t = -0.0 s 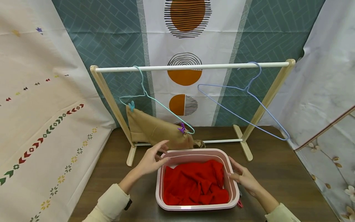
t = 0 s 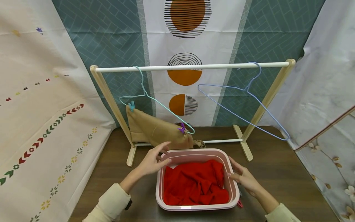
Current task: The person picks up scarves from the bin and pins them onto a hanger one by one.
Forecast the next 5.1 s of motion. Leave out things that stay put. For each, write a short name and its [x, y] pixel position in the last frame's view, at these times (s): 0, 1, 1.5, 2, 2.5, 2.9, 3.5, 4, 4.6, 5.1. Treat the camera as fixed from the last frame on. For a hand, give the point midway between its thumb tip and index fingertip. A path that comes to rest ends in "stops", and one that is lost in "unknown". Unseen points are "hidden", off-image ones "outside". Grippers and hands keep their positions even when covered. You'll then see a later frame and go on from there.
left hand: [169, 151] [188, 174] [189, 176] [188, 174] [190, 172] [191, 158] [189, 161] [194, 171] [194, 165] [195, 154]

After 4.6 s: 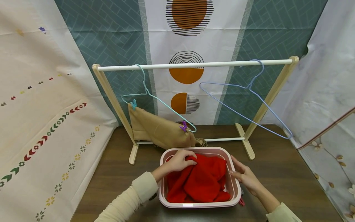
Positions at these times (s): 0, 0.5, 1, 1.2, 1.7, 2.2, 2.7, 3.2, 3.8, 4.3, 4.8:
red fringed scarf: [199, 180] [198, 175] [200, 166] [202, 161] [200, 155] [199, 156] [197, 159] [195, 160] stops
left hand: [195, 163] [196, 152] [196, 138] [195, 132] [191, 123] [187, 124] [186, 128] [186, 130] [187, 132] [185, 133] [183, 130]
right hand: [229, 165] [228, 165] [228, 164] [229, 164] [229, 164] [241, 150] [259, 134] [278, 114] [268, 118] [267, 122] [275, 131]

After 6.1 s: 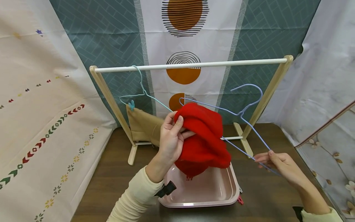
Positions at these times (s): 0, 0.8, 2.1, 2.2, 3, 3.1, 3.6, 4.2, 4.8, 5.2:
red fringed scarf: [202, 139] [211, 154] [209, 158] [208, 159] [207, 150] [206, 152] [208, 155] [209, 156] [209, 160] [210, 161]
blue wire hanger: [237, 126] [233, 126] [225, 128] [224, 130] [223, 132] [219, 133] [215, 134] [221, 132] stops
left hand: [181, 115] [208, 126] [204, 135] [203, 132] [189, 114] [190, 115] [202, 120] [205, 130] [211, 137] [216, 149]
right hand: [261, 158] [267, 164] [261, 165] [260, 165] [262, 167] [261, 168] [259, 171] [260, 168] stops

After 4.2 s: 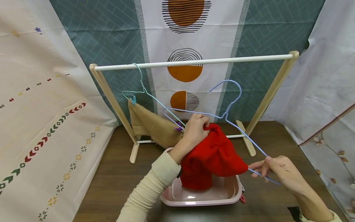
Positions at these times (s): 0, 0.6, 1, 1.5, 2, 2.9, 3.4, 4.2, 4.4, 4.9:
red fringed scarf: [211, 155] [211, 159] [212, 160] [208, 159] [204, 150] [190, 153] [204, 157] [206, 160] [206, 162] [209, 162]
left hand: [206, 129] [213, 137] [218, 148] [209, 131] [191, 119] [169, 118] [187, 115] [208, 117] [205, 117] [180, 146]
right hand: [263, 168] [263, 168] [263, 166] [260, 166] [265, 165] [268, 166] [261, 173] [267, 166] [267, 166] [272, 164]

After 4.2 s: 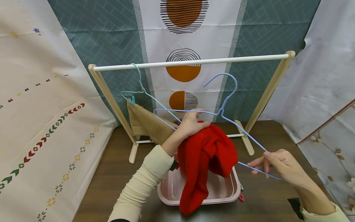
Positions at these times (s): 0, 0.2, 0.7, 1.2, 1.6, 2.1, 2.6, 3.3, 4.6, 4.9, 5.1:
red fringed scarf: [204, 159] [205, 160] [208, 161] [201, 163] [188, 157] [192, 155] [196, 146] [190, 151] [206, 160] [209, 161] [209, 162]
blue wire hanger: [219, 128] [219, 128] [221, 126] [220, 126] [221, 127] [220, 125] [220, 119] [215, 126] [203, 124] [210, 121] [209, 123]
left hand: [207, 116] [203, 117] [179, 145] [179, 149] [169, 126] [171, 131] [181, 137] [175, 119] [218, 148] unknown
right hand: [265, 164] [265, 164] [269, 162] [267, 161] [269, 161] [269, 162] [264, 158] [259, 160] [240, 153] [246, 151] [247, 151]

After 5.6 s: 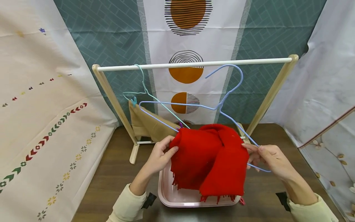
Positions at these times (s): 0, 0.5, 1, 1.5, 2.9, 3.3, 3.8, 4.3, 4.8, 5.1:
red fringed scarf: [209, 162] [201, 158] [198, 153] [205, 149] [191, 142] [193, 144] [192, 146] [190, 146] stops
blue wire hanger: [212, 121] [218, 116] [220, 117] [220, 111] [207, 109] [201, 117] [201, 121] [205, 122] [207, 123] [209, 123]
left hand: [178, 146] [161, 123] [155, 117] [159, 128] [204, 140] [185, 110] [181, 114] [165, 115] [156, 116] [154, 115]
right hand: [248, 148] [255, 156] [261, 154] [265, 149] [248, 144] [242, 147] [246, 153] [250, 153] [257, 157] [258, 157]

